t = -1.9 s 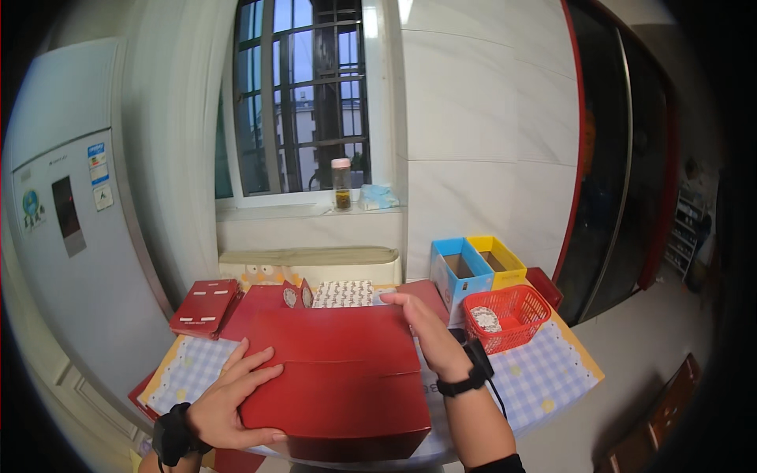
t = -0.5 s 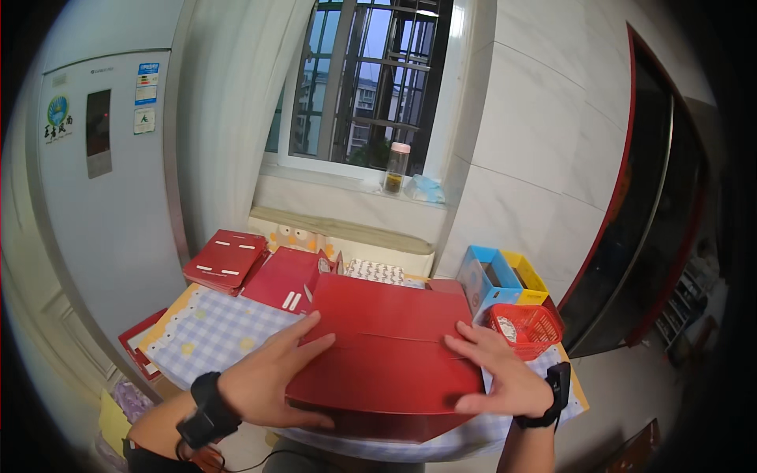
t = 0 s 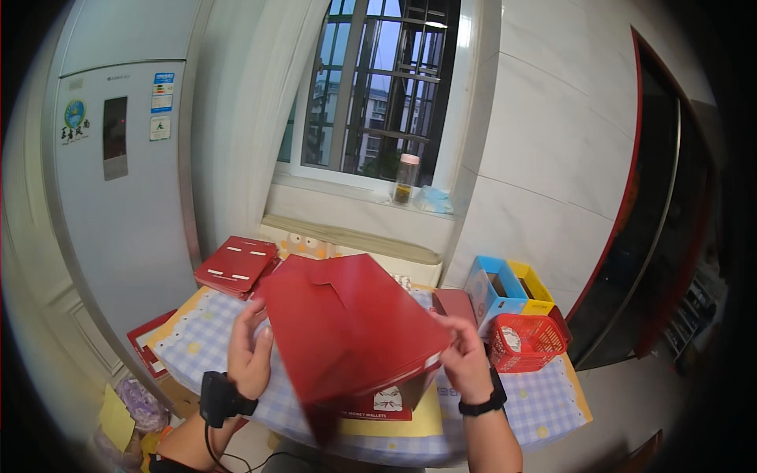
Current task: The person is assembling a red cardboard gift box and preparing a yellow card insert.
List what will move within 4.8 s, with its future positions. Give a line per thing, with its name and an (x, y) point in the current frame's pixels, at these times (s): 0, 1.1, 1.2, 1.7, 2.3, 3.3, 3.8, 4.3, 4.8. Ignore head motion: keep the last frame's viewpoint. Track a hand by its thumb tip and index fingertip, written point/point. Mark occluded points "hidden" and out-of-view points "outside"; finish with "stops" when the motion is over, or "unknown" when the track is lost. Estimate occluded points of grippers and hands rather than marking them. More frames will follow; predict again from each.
red cardboard box: (349, 337) (352, 341) (352, 340) (356, 337) (357, 337) (363, 352) stops
left hand: (273, 332)/(259, 301) (331, 388)/(322, 345) (334, 389)/(326, 345) (340, 396)/(332, 359) (341, 396)/(330, 363) (360, 283)/(359, 283) (365, 298)/(358, 289) stops
right hand: (437, 355)/(438, 317) (376, 267)/(386, 271) (361, 275)/(376, 272) (363, 286)/(379, 274) (359, 292)/(376, 280) (365, 266)/(383, 275) (368, 264)/(388, 274) (369, 293)/(375, 282) (371, 301)/(378, 282)

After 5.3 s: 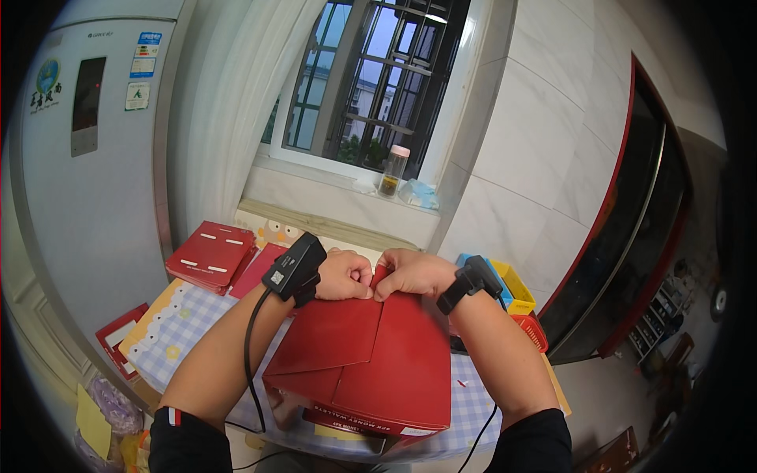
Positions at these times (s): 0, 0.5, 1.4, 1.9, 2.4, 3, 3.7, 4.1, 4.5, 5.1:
left hand: (366, 298)/(360, 290) (365, 296)/(356, 288) (371, 288)/(358, 284) (378, 297)/(357, 289) (330, 369)/(316, 302) (341, 421)/(310, 364) (340, 412)/(312, 362) stops

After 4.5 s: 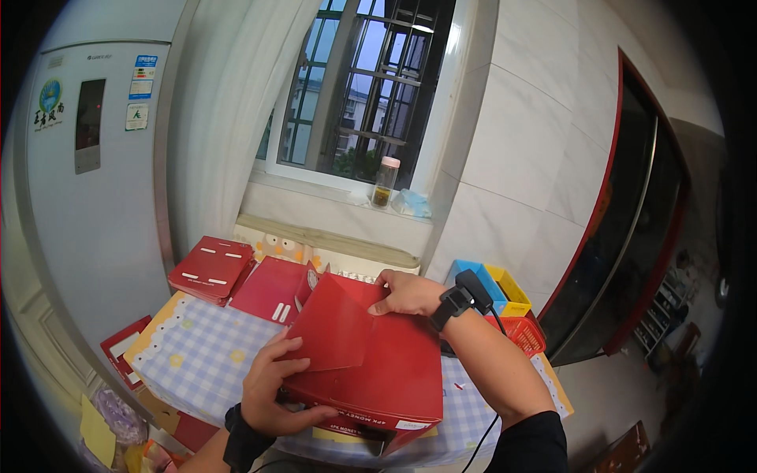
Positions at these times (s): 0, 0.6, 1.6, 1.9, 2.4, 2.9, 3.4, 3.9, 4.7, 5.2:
red cardboard box: (364, 357) (363, 357) (367, 356) (368, 355) (368, 354) (358, 349) (356, 346) (300, 313) (344, 363) (338, 366)
left hand: (334, 414)/(305, 366) (334, 415)/(307, 368) (342, 412)/(333, 382) (341, 409)/(335, 378) (329, 409)/(320, 371) (321, 403)/(308, 354) (320, 397)/(304, 347) (216, 354)/(207, 330) (339, 466)/outside (363, 396)/(358, 376)
right hand: (369, 316)/(380, 292) (365, 310)/(374, 293) (391, 299)/(405, 295) (393, 297)/(405, 294) (413, 293)/(410, 286) (422, 277)/(409, 275) (386, 433)/(419, 372) (417, 294)/(432, 236) (418, 326)/(415, 301) (413, 332)/(408, 304)

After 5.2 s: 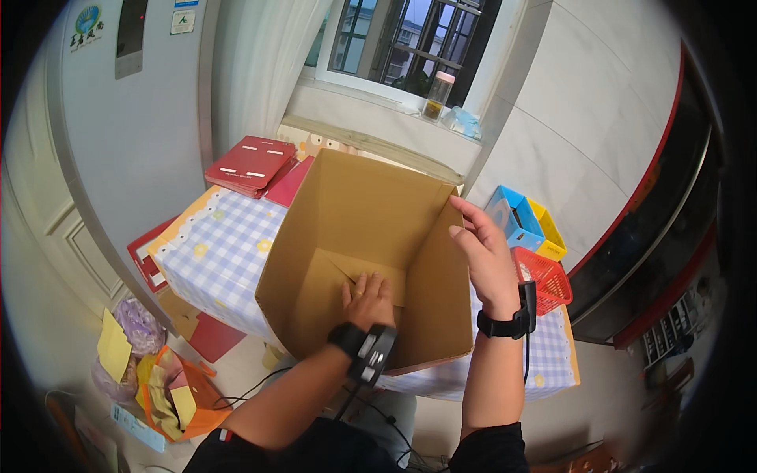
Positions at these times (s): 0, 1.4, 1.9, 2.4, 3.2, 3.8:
red cardboard box: (367, 266) (420, 248) (591, 299) (582, 315) (585, 302) (585, 302)
red money wallet pack: (395, 321) (395, 321) (395, 321) (395, 321) (395, 321) (416, 282)
left hand: (387, 305)/(385, 282) (346, 357)/(366, 345) (405, 334)/(420, 308) (461, 376)/(469, 365) (352, 304)/(345, 280) (348, 341)/(339, 289)
right hand: (453, 229)/(451, 202) (533, 240)/(499, 266) (684, 286)/(657, 310) (613, 319)/(603, 336) (440, 322)/(448, 315) (424, 297)/(429, 289)

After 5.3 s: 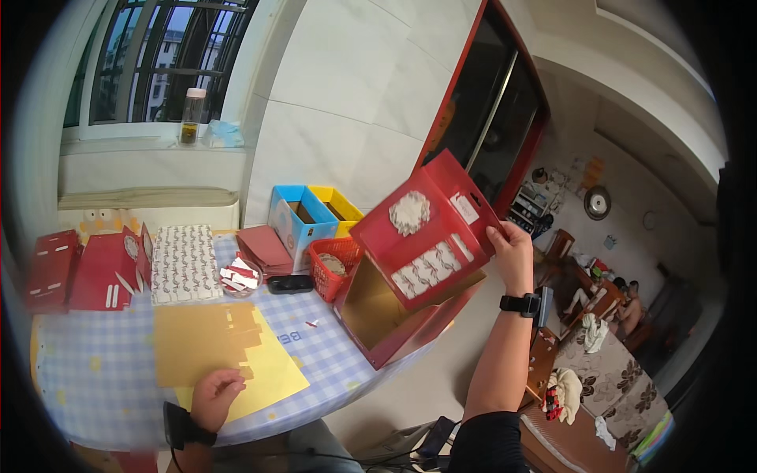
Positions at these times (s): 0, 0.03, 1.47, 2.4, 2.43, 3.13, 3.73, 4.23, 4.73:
red cardboard box: (396, 317) (396, 317) (396, 317) (403, 295) (402, 294) stops
red money wallet pack: (426, 232) (427, 235) (432, 282) stops
left hand: (237, 386)/(237, 377) (237, 386)/(238, 379) (232, 388)/(232, 382) (236, 388)/(239, 385) (236, 388)/(239, 384) (188, 396)/(166, 370) (189, 400)/(164, 367) (192, 401)/(164, 372) (112, 370)/(98, 356)
right hand: (487, 226)/(486, 225) (491, 228)/(489, 227) (469, 259)/(482, 251) (486, 266)/(483, 263) (485, 265)/(482, 263) (289, 359)/(292, 343) (255, 381)/(269, 371) (256, 375)/(259, 359) (230, 375)/(226, 357)

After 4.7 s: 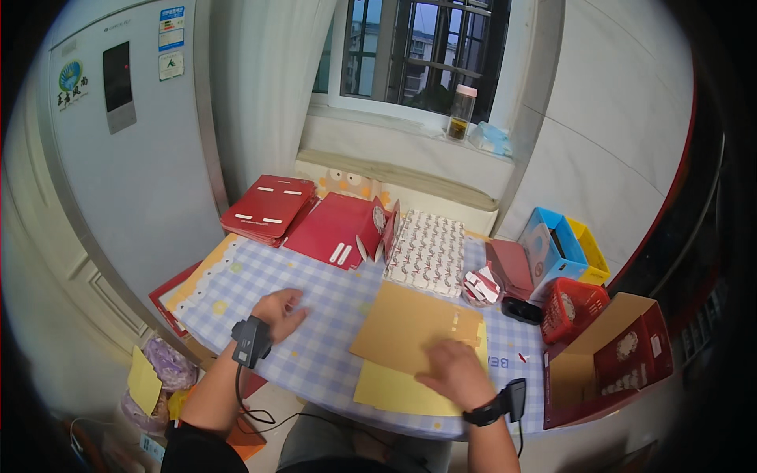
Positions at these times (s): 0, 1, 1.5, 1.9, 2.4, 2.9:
tan adhesive strip sheet: (414, 329) (445, 304) (438, 315) (423, 339) stops
left hand: (304, 312)/(295, 294) (362, 315)/(367, 306) (358, 344)/(363, 331) (340, 334)/(341, 319) (273, 239)/(261, 230) (281, 233)/(263, 237)
right hand: (426, 370)/(434, 352) (466, 336)/(463, 323) (470, 353)/(467, 338) (422, 384)/(412, 369) (419, 377)/(423, 370) (422, 375)/(427, 372)

